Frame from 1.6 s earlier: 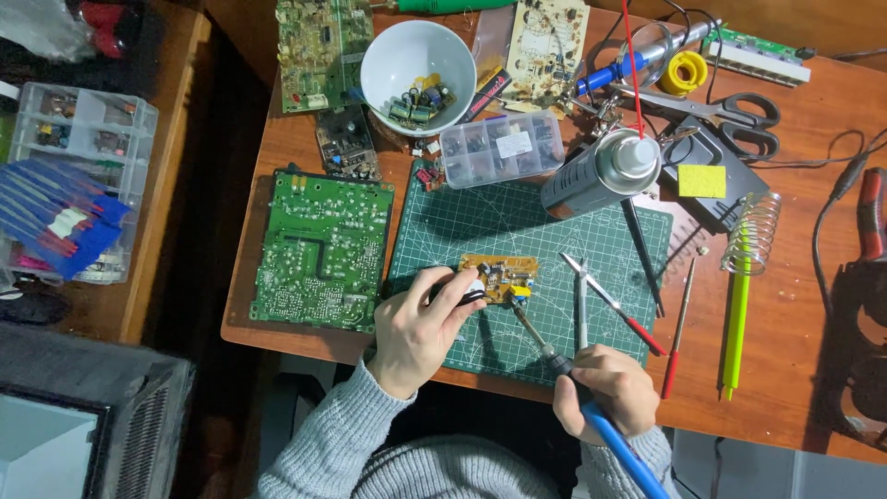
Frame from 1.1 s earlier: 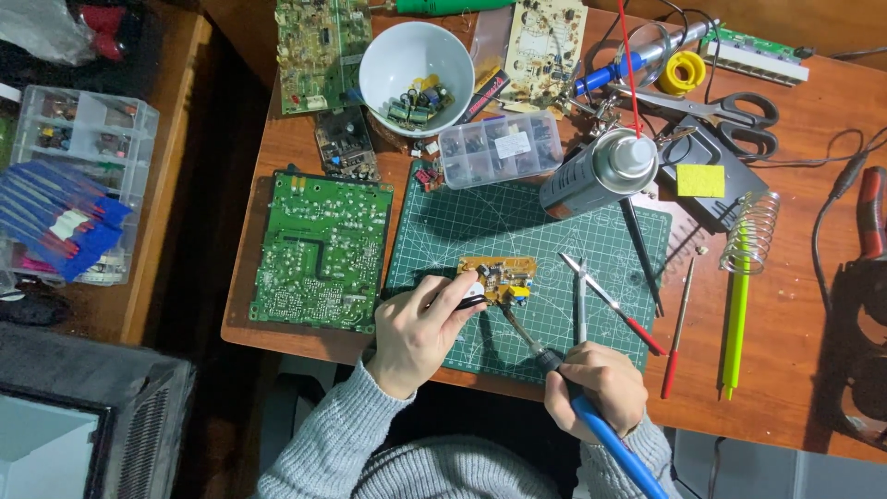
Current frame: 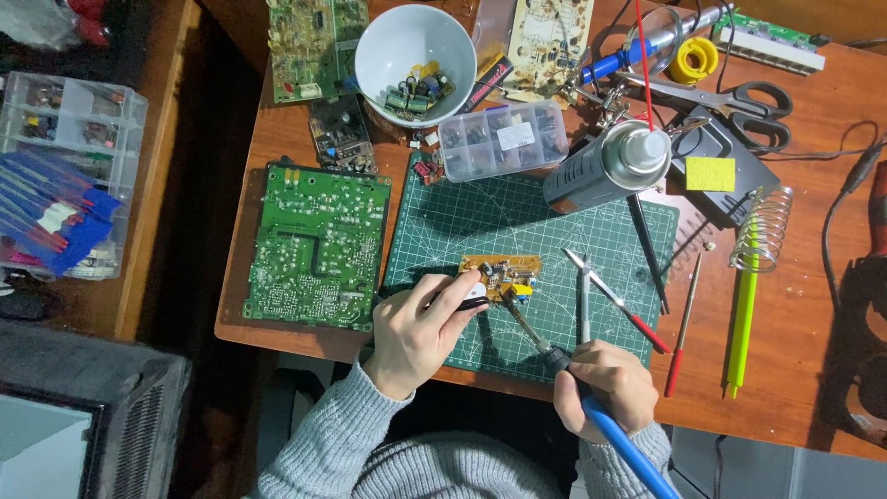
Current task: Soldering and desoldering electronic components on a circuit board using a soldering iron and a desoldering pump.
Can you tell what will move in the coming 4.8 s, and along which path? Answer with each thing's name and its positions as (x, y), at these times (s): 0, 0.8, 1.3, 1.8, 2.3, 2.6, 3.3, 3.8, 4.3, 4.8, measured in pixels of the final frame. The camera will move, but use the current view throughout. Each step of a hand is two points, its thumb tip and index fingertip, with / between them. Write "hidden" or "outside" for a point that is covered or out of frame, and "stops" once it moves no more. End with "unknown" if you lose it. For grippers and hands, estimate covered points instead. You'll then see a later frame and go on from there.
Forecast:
blue-handled soldering iron: (582, 392) (592, 392) (609, 399) (614, 405) (633, 412) (641, 406) (644, 407) (640, 405) stops
black tweezers: (467, 304) (466, 299) (463, 298) (465, 309) (463, 316) (458, 307) (500, 350) (510, 359) (510, 361) (472, 321)
left hand: (483, 303)/(475, 273) (479, 298)/(470, 272) (474, 294)/(467, 270) (473, 294)/(465, 283) (467, 299)/(461, 288) (474, 296)/(461, 279) (509, 350)/(506, 345) (513, 362)/(509, 355) (506, 355)/(508, 359) (469, 322)/(471, 319)
right hand: (561, 369)/(575, 377) (578, 368)/(587, 379) (600, 371)/(606, 376) (608, 376)/(609, 381) (637, 394)/(636, 398) (645, 383)/(639, 384) (647, 383)/(641, 385) (647, 383)/(641, 387) (645, 381)/(638, 385) (639, 376)/(631, 365)

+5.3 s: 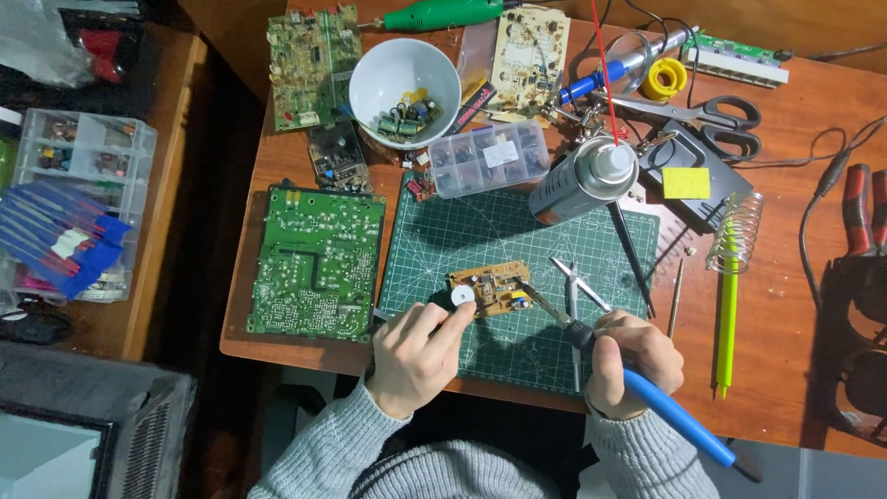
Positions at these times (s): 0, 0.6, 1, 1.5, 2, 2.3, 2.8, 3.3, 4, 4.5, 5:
blue-handled soldering iron: (618, 369) (619, 372) (619, 372) (622, 374) (625, 375) (624, 375) (586, 383) (580, 384) stops
black tweezers: (463, 317) (463, 317) (464, 315) (452, 333) (450, 351) stops
left hand: (454, 309)/(471, 306) (455, 320)/(459, 309) (452, 320)/(458, 308) (478, 314)/(460, 280) (481, 324)/(466, 310) (487, 333)/(464, 312) (486, 334)/(467, 314) (482, 330)/(466, 318) stops
right hand: (605, 338)/(604, 347) (608, 342)/(608, 350) (609, 342)/(608, 350) (615, 343)/(613, 349) (618, 345)/(616, 348) (615, 345)/(616, 351) (574, 352)/(578, 371) (566, 352)/(576, 373) (562, 354)/(573, 376) stops

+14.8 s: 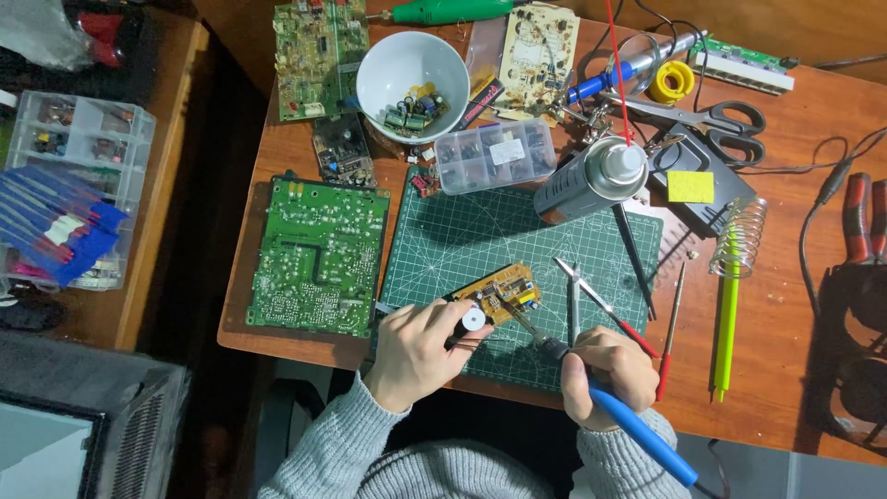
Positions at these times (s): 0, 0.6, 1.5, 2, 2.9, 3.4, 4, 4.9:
small orange circuit board: (495, 295) (496, 295) (497, 294) (495, 294) (499, 296) (501, 303) (500, 303) (503, 317)
blue-handled soldering iron: (586, 384) (584, 382) (580, 377) (582, 383) (600, 397) (608, 386) (609, 388) (610, 393)
black tweezers: (455, 340) (456, 339) (456, 337) (456, 338) (471, 329) (467, 326) (461, 320) (466, 328)
left hand: (490, 326)/(467, 309) (490, 327)/(468, 310) (491, 324)/(470, 309) (489, 325)/(469, 312) (482, 323)/(471, 307) (481, 322)/(474, 297) (472, 318)/(470, 290) (489, 327)/(481, 296)
right hand: (573, 351)/(576, 371) (570, 348)/(573, 368) (565, 348)/(572, 367) (573, 360)/(577, 369) (597, 373)/(592, 371) (612, 382)/(622, 367) (615, 385)/(621, 366) (621, 393)/(623, 370)

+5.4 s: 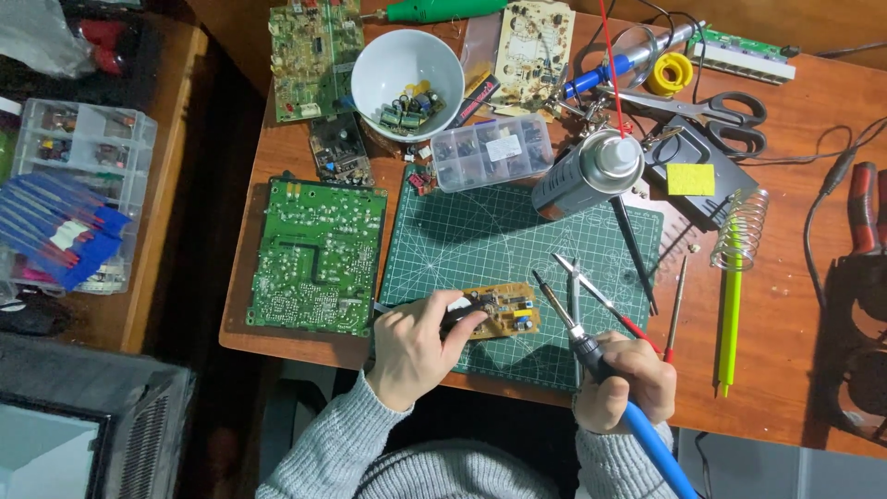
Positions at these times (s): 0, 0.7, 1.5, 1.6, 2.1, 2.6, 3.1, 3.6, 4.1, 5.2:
small orange circuit board: (495, 310) (491, 291) stops
blue-handled soldering iron: (613, 390) (613, 389) (611, 390) (611, 389) (612, 389) (610, 390) (608, 391) (597, 403) (576, 416) (557, 411)
black tweezers: (463, 312) (462, 318) (485, 331) (484, 332) (476, 331) (461, 325) (452, 334) stops
left hand: (483, 316)/(460, 299) (466, 327)/(460, 304) (486, 339)/(480, 336) (484, 335)/(481, 340) (480, 338)/(479, 333) (461, 334)/(462, 326) (450, 342)/(449, 335) stops
right hand: (620, 384)/(619, 363) (619, 381)/(616, 361) (617, 386)/(612, 362) (616, 384)/(612, 363) (615, 382)/(612, 361) (612, 376)/(607, 365) (609, 377)/(603, 364) (590, 380)/(585, 380) (568, 393)/(565, 401) (543, 384)/(547, 400)

